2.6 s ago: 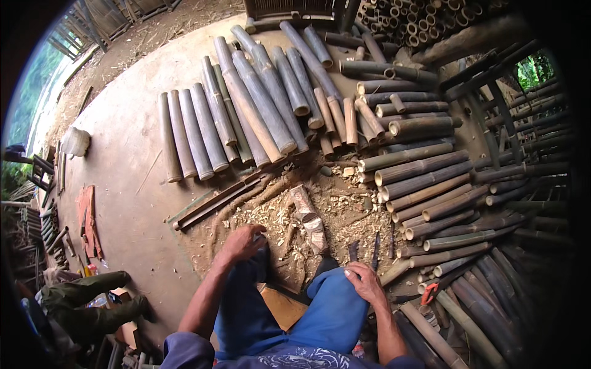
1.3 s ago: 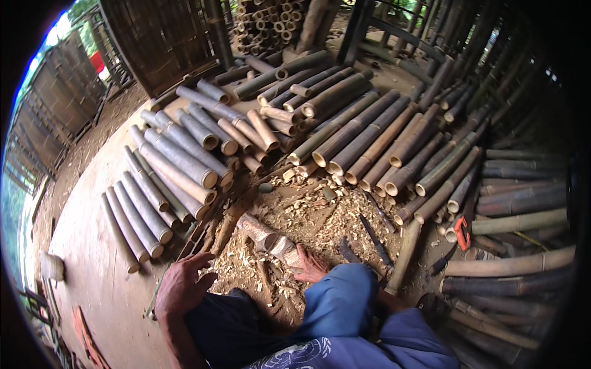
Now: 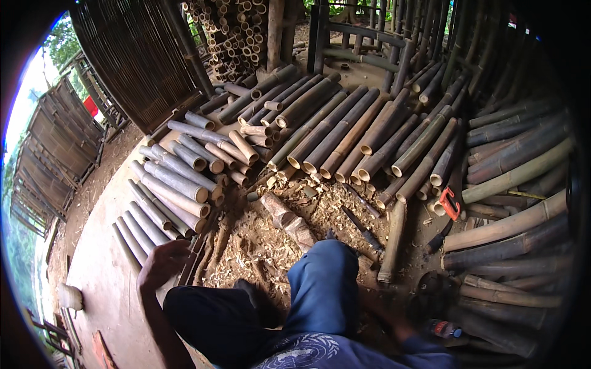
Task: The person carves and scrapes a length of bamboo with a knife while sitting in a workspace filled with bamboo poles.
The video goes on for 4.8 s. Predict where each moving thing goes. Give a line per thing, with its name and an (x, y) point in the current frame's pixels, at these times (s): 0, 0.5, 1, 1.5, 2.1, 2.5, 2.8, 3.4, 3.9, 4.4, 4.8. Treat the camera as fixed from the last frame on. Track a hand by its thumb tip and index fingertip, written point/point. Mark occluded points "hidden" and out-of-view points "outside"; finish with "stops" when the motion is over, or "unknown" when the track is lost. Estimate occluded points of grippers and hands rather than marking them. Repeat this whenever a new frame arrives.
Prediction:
long knife with dark handle: (440, 235) (440, 235) (440, 235) (440, 235) (440, 235) (440, 235) (440, 235) (440, 235) (440, 235) (439, 240) (395, 253)
wooden chopping block: (289, 222) (289, 222) (289, 222) (289, 222) (289, 222) (289, 222) (289, 222) (280, 221) (303, 237) (297, 237) (297, 237)
short broad-bladed cleaver: (346, 247) (346, 247) (346, 247) (346, 247) (346, 247) (340, 250) (352, 267) (358, 272) stops
left hand: (187, 258)/(188, 245) (221, 258)/(224, 252) (244, 272)/(246, 267) (263, 292)/(265, 287) (269, 293)/(271, 289) (270, 288)/(273, 288) (270, 287)/(272, 288) unknown
right hand: (341, 295)/(349, 284) (334, 297)/(343, 293) (326, 281)/(334, 281) (324, 280)/(331, 281) (348, 261)/(353, 243) (345, 264)/(348, 248) (353, 286)/(362, 273) (288, 253)/(300, 223) (316, 252)/(326, 236) (426, 244)/(439, 245) (392, 255)/(392, 254)

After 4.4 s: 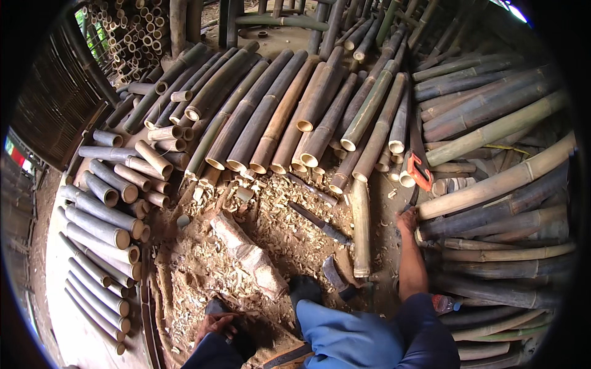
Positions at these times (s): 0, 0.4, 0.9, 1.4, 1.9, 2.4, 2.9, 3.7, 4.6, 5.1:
grey-brown bamboo length: (382, 126) (382, 126) (382, 126) (382, 126) (382, 126) (382, 126) (382, 126) (386, 119) (179, 280) (179, 281)
long knife with dark handle: (411, 205) (371, 240) (292, 234) stops
right hand: (397, 212)/(411, 209) (367, 241)/(366, 239) (309, 260)/(313, 240) (307, 193)/(313, 197) (313, 144)/(326, 153) (322, 171)/(315, 173) (327, 131)/(333, 133) (376, 143)/(372, 144) (276, 232)/(276, 216) (267, 291)/(280, 257)

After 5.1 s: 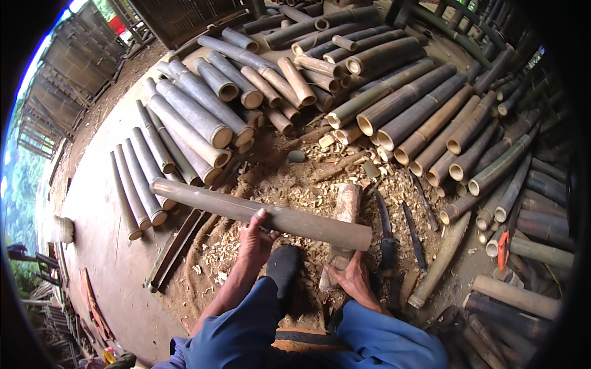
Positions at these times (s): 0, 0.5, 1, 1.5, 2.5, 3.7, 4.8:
long knife with dark handle: (387, 232) (384, 236) (384, 228) (362, 230) (349, 229) (362, 232) (363, 227)
left hand: (261, 211)/(264, 209) (287, 252)/(288, 247) (266, 240)/(279, 212) (265, 229)/(270, 215) (266, 227)/(271, 216) (274, 228)/(278, 216) (271, 237)/(279, 216)
right hand: (328, 268)/(358, 244) (379, 264)/(395, 251) (381, 253)/(392, 242) (370, 262)/(380, 244) (365, 253)/(372, 242) (375, 253)/(382, 248) (374, 252)/(381, 245)

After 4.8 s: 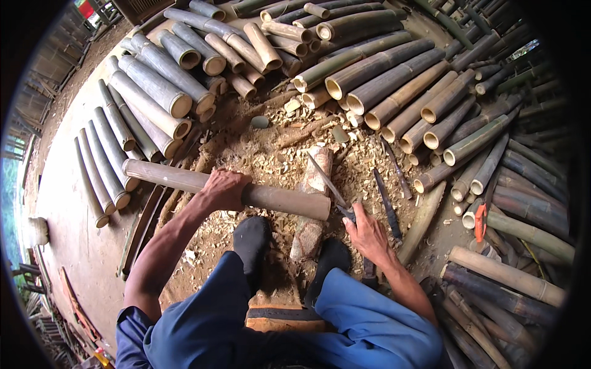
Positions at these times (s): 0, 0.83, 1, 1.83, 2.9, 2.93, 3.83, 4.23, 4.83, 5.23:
long knife with dark handle: (335, 194) (322, 192) (323, 191) (320, 193) (315, 188) (315, 187) (321, 187) (325, 186) (331, 195) (321, 193)
left hand: (238, 209)/(246, 185) (241, 197)/(243, 183) (239, 197)/(240, 182) (242, 196)/(242, 181) (243, 198)/(244, 183) (243, 197)/(244, 183) (242, 193)/(244, 177) (244, 202)/(246, 175) (243, 199)/(243, 187) (247, 194)/(243, 183)
right hand: (347, 221)/(354, 213) (341, 221)/(349, 210) (338, 220)/(347, 211) (337, 219)/(344, 207) (339, 219)/(346, 211) (338, 218)/(345, 210) (337, 214)/(347, 205) (339, 214)/(348, 206) stops

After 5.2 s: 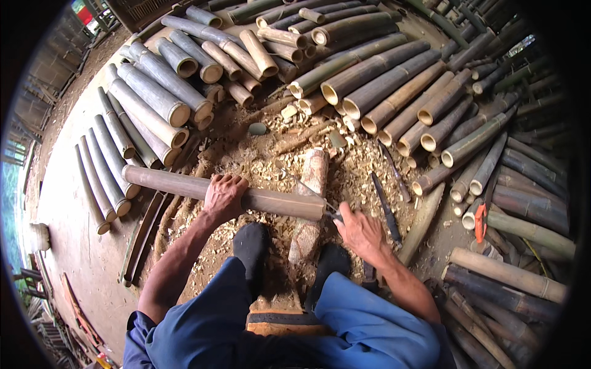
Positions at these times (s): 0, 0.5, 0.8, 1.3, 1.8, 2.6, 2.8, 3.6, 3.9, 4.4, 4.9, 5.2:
long knife with dark handle: (319, 197) (318, 188) (318, 196) (315, 185) (322, 197) (321, 198) (313, 188) (313, 188) (317, 192) (313, 186) (320, 195) (312, 186)

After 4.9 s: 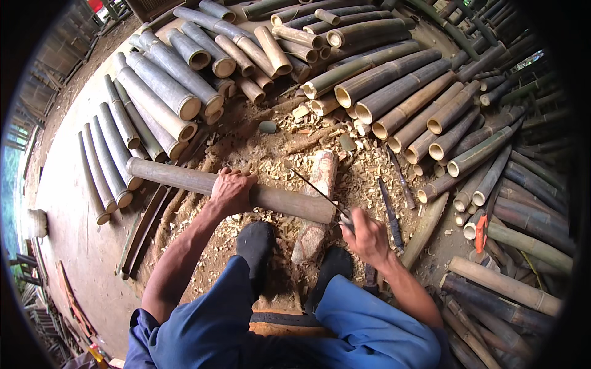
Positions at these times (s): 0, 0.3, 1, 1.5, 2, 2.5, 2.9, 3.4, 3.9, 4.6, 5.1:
long knife with dark handle: (326, 197) (319, 189) (328, 197) (320, 192) (325, 199) (332, 200) (334, 199) (328, 192) (332, 206) (349, 197) (359, 188)
left hand: (248, 206)/(249, 189) (250, 205)/(251, 188) (249, 199)/(251, 183) (246, 196)/(251, 178) (248, 195)/(253, 178) (249, 210)/(252, 190) (251, 210)/(252, 191) (249, 201)/(252, 187) (251, 199)/(253, 184) (252, 208)/(255, 181) (192, 177)/(198, 179)
right hand: (343, 223)/(352, 217) (340, 222)/(350, 215) (346, 227)/(354, 218) (341, 225)/(351, 215) (344, 226)/(353, 219) (348, 224)/(358, 217) (346, 225)/(356, 217) (347, 225)/(357, 217) (345, 227)/(355, 214) (353, 223)/(361, 213) (378, 251)/(361, 250)

